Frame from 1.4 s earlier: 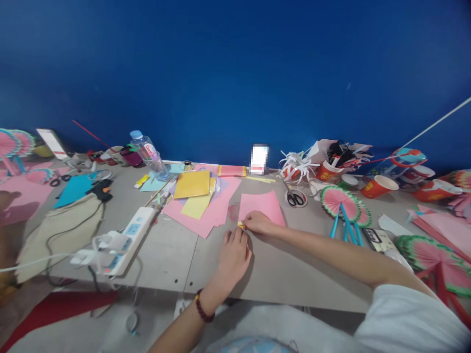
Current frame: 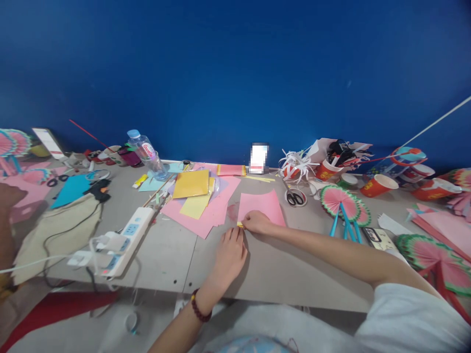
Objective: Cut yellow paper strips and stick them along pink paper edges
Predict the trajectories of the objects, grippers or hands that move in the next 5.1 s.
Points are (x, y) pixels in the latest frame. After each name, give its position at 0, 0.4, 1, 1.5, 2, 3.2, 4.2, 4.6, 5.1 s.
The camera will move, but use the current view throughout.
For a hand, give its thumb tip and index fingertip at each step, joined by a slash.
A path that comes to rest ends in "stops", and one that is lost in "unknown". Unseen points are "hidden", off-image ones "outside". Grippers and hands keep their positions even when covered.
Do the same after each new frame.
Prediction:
pale yellow paper strip: (240, 225) (240, 224) (247, 226) (253, 226) (254, 227) (260, 227) (262, 229) (265, 229) (266, 228)
left hand: (240, 244)/(244, 228) (239, 244)/(244, 229) (239, 242)/(245, 230) (238, 238)/(245, 228) (240, 239)/(246, 224) (247, 241)/(252, 226) (253, 242)/(254, 225) stops
right hand: (245, 225)/(248, 230) (245, 225)/(248, 230) (250, 225)/(254, 231) (258, 226)/(262, 233) (259, 227)/(262, 233) (264, 226)/(270, 234) (269, 228)/(275, 236) (271, 227)/(278, 236) (278, 225)/(284, 234)

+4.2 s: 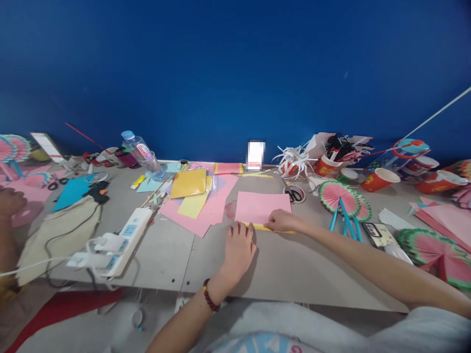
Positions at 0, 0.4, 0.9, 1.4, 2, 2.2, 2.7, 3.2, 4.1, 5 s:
left hand: (250, 240)/(252, 223) (255, 241)/(255, 224) (253, 241)/(255, 224) (254, 241)/(255, 223) (260, 245)/(259, 227) (260, 244)/(259, 227) (258, 245)/(259, 227) (260, 242)/(256, 224) (263, 245)/(258, 224) (263, 247)/(260, 225)
right hand: (266, 226)/(273, 233) (269, 225)/(276, 234) (276, 222)/(281, 231) (276, 227)/(275, 227) (277, 227)/(279, 230) (277, 228)/(279, 230) (278, 230)/(281, 230) stops

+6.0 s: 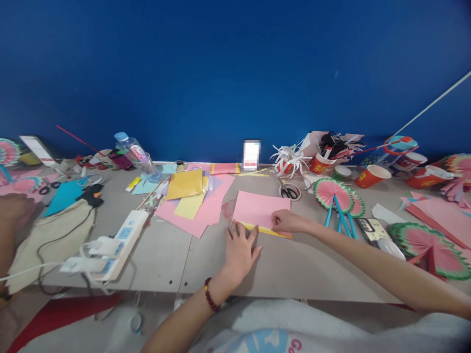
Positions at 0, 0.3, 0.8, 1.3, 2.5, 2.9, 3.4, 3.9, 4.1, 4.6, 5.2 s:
pink paper sheet with yellow border: (262, 212) (262, 211) (262, 213) (262, 213) (243, 218) (243, 217) (244, 217) (243, 218) (242, 217) stops
pale yellow paper strip: (261, 228) (254, 226) (258, 228) (258, 228) (260, 242) (260, 237) (260, 243) (260, 238) (259, 237) (258, 236) hidden
pale yellow paper strip: (255, 175) (255, 175) (255, 175) (255, 175) (255, 175) (255, 175) (254, 174) (254, 174) (266, 179) (272, 195) (269, 197)
left hand: (258, 245)/(256, 224) (257, 244)/(256, 225) (247, 237)/(249, 224) (243, 239)/(245, 227) (267, 238)/(267, 225) (267, 243)/(267, 224) (267, 243)/(263, 232) (267, 246)/(265, 228) (266, 247)/(265, 229) (266, 246)/(262, 232) (255, 236)/(264, 227)
right hand: (276, 228)/(274, 228) (269, 238)/(258, 228) (277, 241)/(267, 231) (279, 240)/(268, 232) (269, 199)/(260, 192) (264, 175)/(260, 175) (261, 172)/(258, 174) (264, 180)/(261, 181) (265, 194)/(267, 194) (268, 203)/(271, 203) (266, 210)/(270, 211)

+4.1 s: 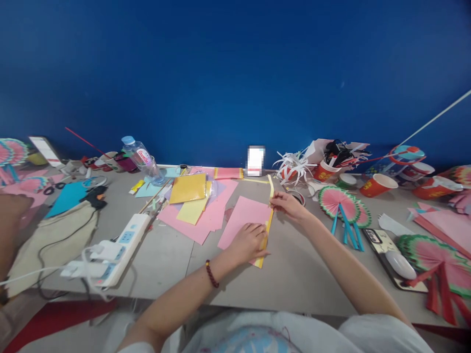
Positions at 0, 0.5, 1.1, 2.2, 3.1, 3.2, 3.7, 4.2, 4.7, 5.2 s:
pale yellow paper strip: (272, 186) (277, 202) (274, 204) (274, 204) (274, 205) (273, 204) (275, 206) (275, 206) (280, 204) (284, 202)
left hand: (270, 255)/(268, 236) (270, 254)/(265, 239) (258, 244)/(268, 235) (259, 244)/(268, 235) (260, 244)/(268, 234) (260, 244)/(268, 234) (260, 243)/(268, 232) (262, 237)/(270, 228) stops
right hand: (269, 200)/(271, 200) (273, 210)/(275, 210) (270, 217)/(274, 218) (269, 217)/(274, 219) (270, 218)/(273, 219) (270, 217)/(274, 219) (271, 218)/(273, 219) (271, 218)/(273, 219) (272, 214)/(273, 215) (275, 209)/(279, 214)

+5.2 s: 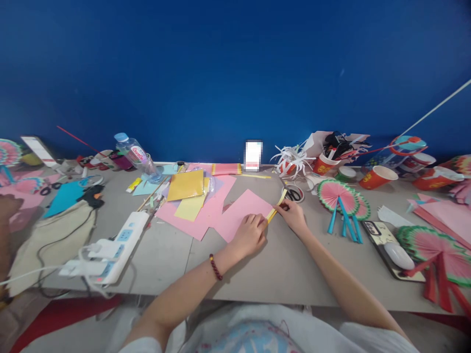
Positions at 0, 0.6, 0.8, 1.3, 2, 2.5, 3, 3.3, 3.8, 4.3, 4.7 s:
pink paper sheet with yellow border: (241, 215) (241, 215) (240, 215) (241, 215) (242, 217) (250, 241) (251, 241) (252, 240) (239, 243) stops
pale yellow paper strip: hidden hidden hidden (258, 237) (259, 236) (270, 245) (270, 243) (271, 242) (258, 248) stops
pale yellow paper strip: (282, 197) (281, 198) (281, 197) (280, 198) (277, 197) (270, 193) (262, 194) (264, 192) (266, 199) stops
black-handled scissors: (291, 193) (291, 193) (291, 193) (291, 193) (291, 193) (291, 193) (287, 191) (288, 192) (299, 195) (292, 218) (290, 219)
left hand: (262, 233)/(269, 223) (261, 234)/(269, 224) (262, 234)/(269, 224) (262, 234)/(270, 223) (263, 234)/(270, 225) (264, 213)/(262, 204) (265, 206)/(261, 208) (264, 207)/(265, 201) (263, 211)/(265, 205) stops
right hand: (274, 204)/(278, 209) (274, 204)/(277, 211) (274, 204)/(277, 210) (271, 209)/(280, 197) (276, 205)/(279, 194) (269, 203)/(271, 191) (287, 194)/(285, 194) (288, 196)/(291, 197) (298, 200)/(300, 199) (292, 221)/(297, 222) (291, 221)/(296, 221)

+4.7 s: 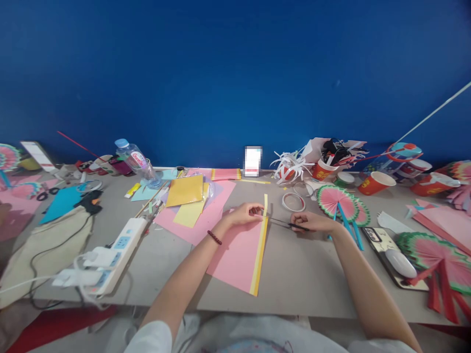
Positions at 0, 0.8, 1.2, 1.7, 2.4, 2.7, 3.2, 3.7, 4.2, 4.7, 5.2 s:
pink paper sheet with yellow border: (238, 254) (237, 255) (237, 256) (237, 256) (239, 257) (239, 257) (240, 258) (240, 258) (241, 258) (235, 244) (238, 248)
pale yellow paper strip: (258, 259) (255, 261) (255, 261) (255, 261) (255, 263) (255, 263) (256, 263) (256, 263) (256, 263) (254, 254) (252, 246)
pale yellow paper strip: (266, 204) (266, 206) (267, 207) (267, 206) (266, 207) (265, 205) (261, 202) (265, 202) (264, 182) (255, 180) (256, 183)
black-handled scissors: (290, 226) (289, 226) (289, 225) (288, 226) (288, 227) (289, 227) (284, 213) (281, 220) stops
left hand: (263, 219)/(266, 211) (263, 221)/(266, 214) (264, 222)/(267, 214) (264, 222)/(267, 214) (265, 211)/(265, 214) (264, 209)/(263, 214) (260, 206)/(259, 210) (263, 209)/(263, 213) (256, 206)/(258, 206) (258, 210)/(260, 210) (259, 213)/(260, 214)
right hand: (291, 227)/(296, 227) (291, 228)/(297, 227) (290, 228)/(297, 228) (291, 228)/(297, 229) (289, 228)/(297, 229) (291, 230)/(299, 231) (289, 222)/(294, 221) (272, 208)/(273, 208) (268, 182)/(268, 185) (260, 179)/(259, 182) (261, 198)/(256, 196)

